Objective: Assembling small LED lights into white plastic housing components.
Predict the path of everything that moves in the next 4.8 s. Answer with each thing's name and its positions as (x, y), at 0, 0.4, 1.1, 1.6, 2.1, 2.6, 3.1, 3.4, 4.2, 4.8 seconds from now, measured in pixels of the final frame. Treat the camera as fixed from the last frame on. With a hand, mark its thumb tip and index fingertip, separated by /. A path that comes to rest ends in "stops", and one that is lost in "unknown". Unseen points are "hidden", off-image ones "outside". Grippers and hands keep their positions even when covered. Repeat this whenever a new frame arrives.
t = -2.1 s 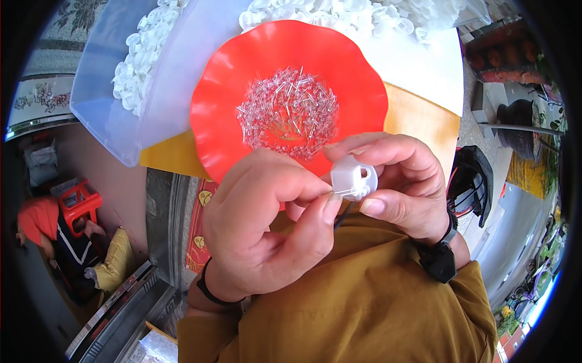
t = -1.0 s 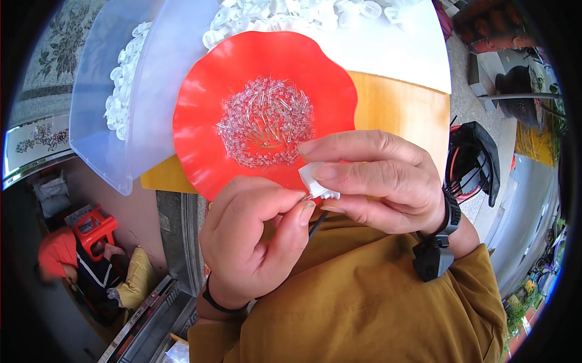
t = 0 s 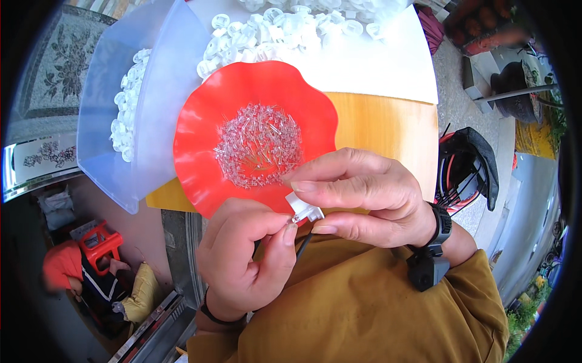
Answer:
white plastic housing: (304, 207) (309, 206) (340, 214) (351, 217) (341, 208) (352, 213) (343, 206) (138, 196) hidden hidden
small clear LED: (296, 219) (320, 223) (355, 220) (356, 217) (357, 214) (267, 213) (185, 207) (150, 203) hidden hidden
left hand: (288, 225)/(282, 222) (308, 231)/(292, 218) (334, 223)/(322, 210) (346, 228)/(326, 211) (330, 223)/(321, 203) (346, 226)/(330, 211) (333, 219)/(324, 203) (147, 218)/(118, 205) (261, 170)/(252, 162) (263, 169)/(255, 166)
right hand: (326, 227)/(302, 197) (330, 219)/(300, 195) (367, 137)/(340, 198) (394, 131)/(354, 202) (388, 116)/(340, 196) (393, 107)/(355, 194) (385, 102)/(345, 181) (366, 108)/(342, 129) (383, 53)/(395, 35) (381, 47)/(384, 38)

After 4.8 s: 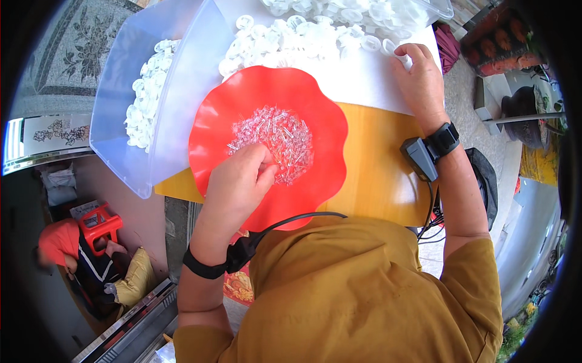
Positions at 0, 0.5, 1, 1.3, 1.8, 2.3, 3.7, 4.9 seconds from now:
white plastic housing: (404, 60) (390, 119) (362, 162) hidden hidden hidden (368, 181) (353, 201)
red scalloped plastic bowl: (268, 146) (268, 146) (268, 146) (268, 145) (277, 150) (293, 148) stops
left hand: (273, 168)/(266, 165) (276, 176)/(271, 175) (275, 162)/(267, 152) (291, 151)/(285, 125) (269, 187)/(271, 177) (279, 183)/(279, 180) (291, 168)/(288, 162) (310, 216)/(307, 209)
right hand: (396, 62)/(400, 54) (402, 114)/(389, 105) (372, 160)/(367, 149) (341, 153)/(340, 158) (341, 164)/(351, 161) (373, 163)/(379, 159) (375, 185)/(364, 162) (334, 210)/(327, 211)

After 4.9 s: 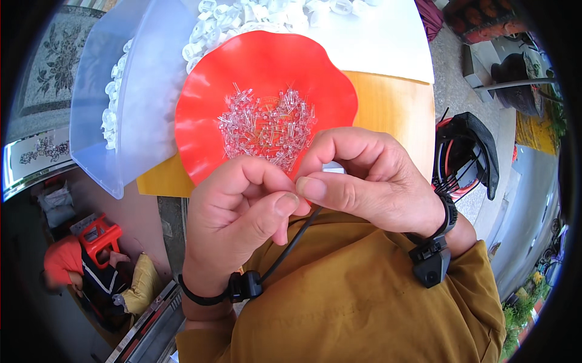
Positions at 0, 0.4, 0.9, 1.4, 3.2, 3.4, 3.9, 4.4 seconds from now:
white plastic housing: (333, 170) (330, 168) (307, 165) (296, 162) (321, 171) stops
small clear LED: hidden (290, 176) (271, 156) (278, 179) (302, 199) (309, 202) (305, 198) (306, 196)
left hand: (284, 194)/(281, 187) (285, 195)/(281, 166) (253, 167)/(252, 148) (254, 180)/(259, 169) (287, 206)/(279, 188) (296, 209)/(294, 191) (289, 203)/(289, 186) (286, 200)/(288, 186)
right hand: (311, 184)/(303, 186) (314, 161)/(312, 168) (311, 156)/(296, 152) (321, 181)/(289, 129) (347, 150)/(297, 137) (356, 151)/(297, 144) (354, 154)/(299, 146) (355, 165)/(304, 143)

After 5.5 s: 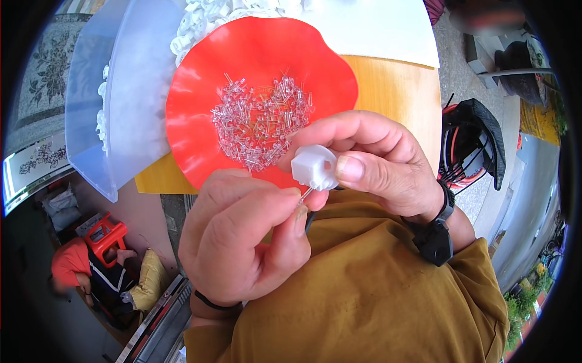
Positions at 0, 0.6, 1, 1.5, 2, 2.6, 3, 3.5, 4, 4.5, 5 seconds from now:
white plastic housing: (315, 168) (313, 173) (310, 177) (295, 179) (303, 169) (291, 167) (268, 182) (223, 213) (219, 224) (120, 183) (174, 184)
small clear LED: (304, 196) (309, 194) (305, 199) (287, 201) (288, 194) (275, 189) (261, 198) hidden hidden hidden hidden
left hand: (283, 205)/(286, 191) (300, 199)/(306, 183) (293, 205)/(296, 192) (284, 203)/(279, 196) (280, 201)/(272, 191) (267, 201)/(255, 183) (253, 204)/(244, 190) (213, 215)/(212, 208) (206, 225)/(208, 217) (109, 212)/(114, 209) (154, 209)/(157, 213)
right hand: (350, 162)/(299, 142) (342, 176)/(299, 147) (339, 191)/(301, 157) (327, 191)/(289, 150) (329, 183)/(290, 143) (317, 186)/(285, 142) (298, 214)/(264, 156) (238, 254)/(193, 201) (237, 255)/(209, 211) (368, 31)/(354, 25) (379, 42)/(366, 42)

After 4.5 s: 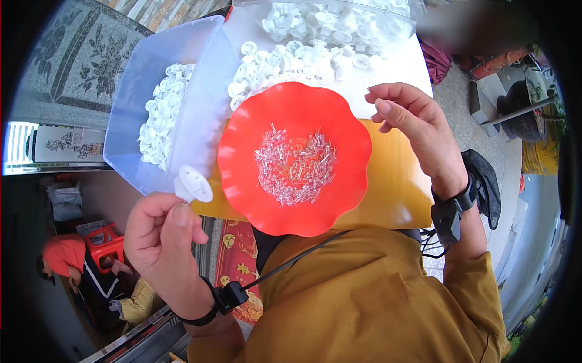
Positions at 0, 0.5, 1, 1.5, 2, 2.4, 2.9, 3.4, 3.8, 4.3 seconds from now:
white plastic housing: (193, 184) (259, 188) (257, 183) hidden hidden hidden hidden hidden hidden hidden
white plastic housing: hidden (376, 60) (376, 60) (375, 64) (373, 90) (370, 155) (371, 175) (360, 176) (346, 175) (340, 180)
small clear LED: hidden hidden hidden hidden hidden hidden hidden (275, 182) (285, 184) (302, 189)
left hand: (177, 204)/(180, 204) (240, 202)/(237, 207) (241, 202)/(235, 205) (166, 147)/(158, 145) (288, 188)/(283, 184) (302, 199)/(297, 194) (290, 192)/(288, 190) (286, 183)/(288, 182) (288, 186)/(290, 179) (298, 193)/(296, 182)
right hand: (381, 104)/(371, 97) (388, 109)/(379, 108) (374, 66)/(375, 53) (374, 72)/(373, 64) (381, 92)/(378, 94) (388, 152)/(375, 153) (387, 173)/(373, 172) (378, 171)/(363, 173) (363, 170)/(351, 171) (351, 174)/(333, 170)

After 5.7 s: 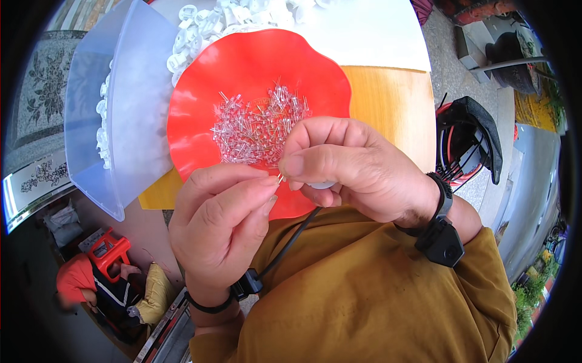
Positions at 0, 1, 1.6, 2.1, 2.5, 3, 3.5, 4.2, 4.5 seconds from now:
white plastic housing: (320, 181) (288, 163) (304, 185) (321, 191) (322, 187) (330, 183) (337, 179) (341, 180) (344, 175)
small clear LED: (278, 179) (243, 210) (263, 230) (280, 213) (287, 212) (305, 214) (325, 194) (332, 200) (333, 196)
left hand: (263, 194)/(264, 178) (225, 216)/(223, 197) (226, 237)/(235, 216) (252, 214)/(256, 203) (252, 211)/(256, 201) (286, 218)/(278, 202) (308, 199)/(303, 187) (316, 205)/(304, 199) (326, 204)/(303, 194)
right hand: (293, 159)/(291, 174) (309, 156)/(271, 146) (319, 213)/(283, 156) (337, 212)/(289, 163) (348, 179)/(300, 158) (356, 178)/(311, 156) (365, 173)/(319, 152) (367, 188)/(329, 140) (366, 190)/(334, 133)

